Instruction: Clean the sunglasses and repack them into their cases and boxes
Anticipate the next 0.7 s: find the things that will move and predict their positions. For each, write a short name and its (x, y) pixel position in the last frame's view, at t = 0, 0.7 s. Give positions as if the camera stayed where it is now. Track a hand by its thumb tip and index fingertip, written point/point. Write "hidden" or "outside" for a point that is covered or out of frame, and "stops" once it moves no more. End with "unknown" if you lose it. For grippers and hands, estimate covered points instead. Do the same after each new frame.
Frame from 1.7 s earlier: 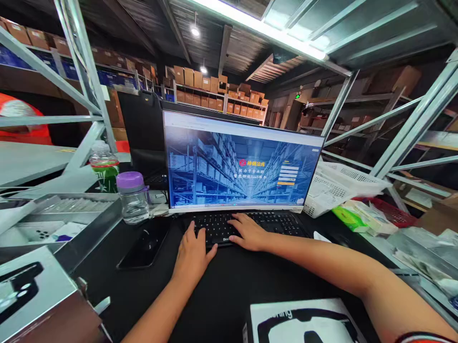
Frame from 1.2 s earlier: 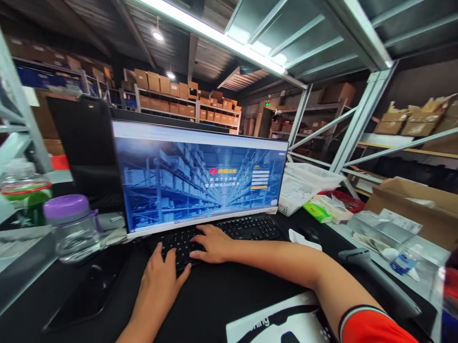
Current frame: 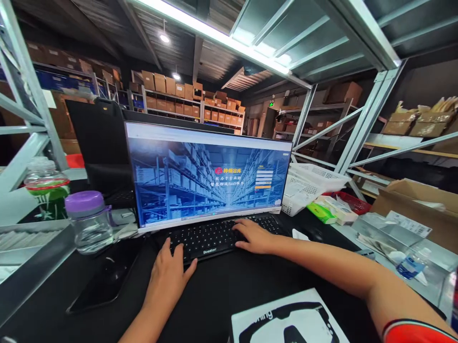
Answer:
right hand: (237, 245)/(232, 230) (310, 236)/(304, 224)

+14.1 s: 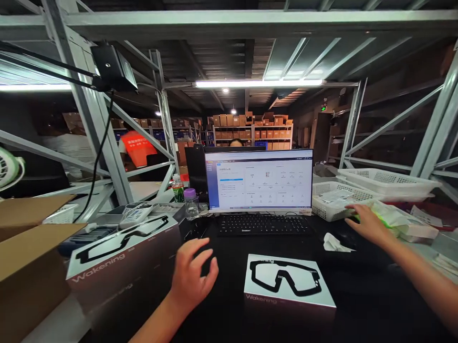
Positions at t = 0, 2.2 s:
right hand: (349, 216)/(348, 207) (343, 246)/(336, 234)

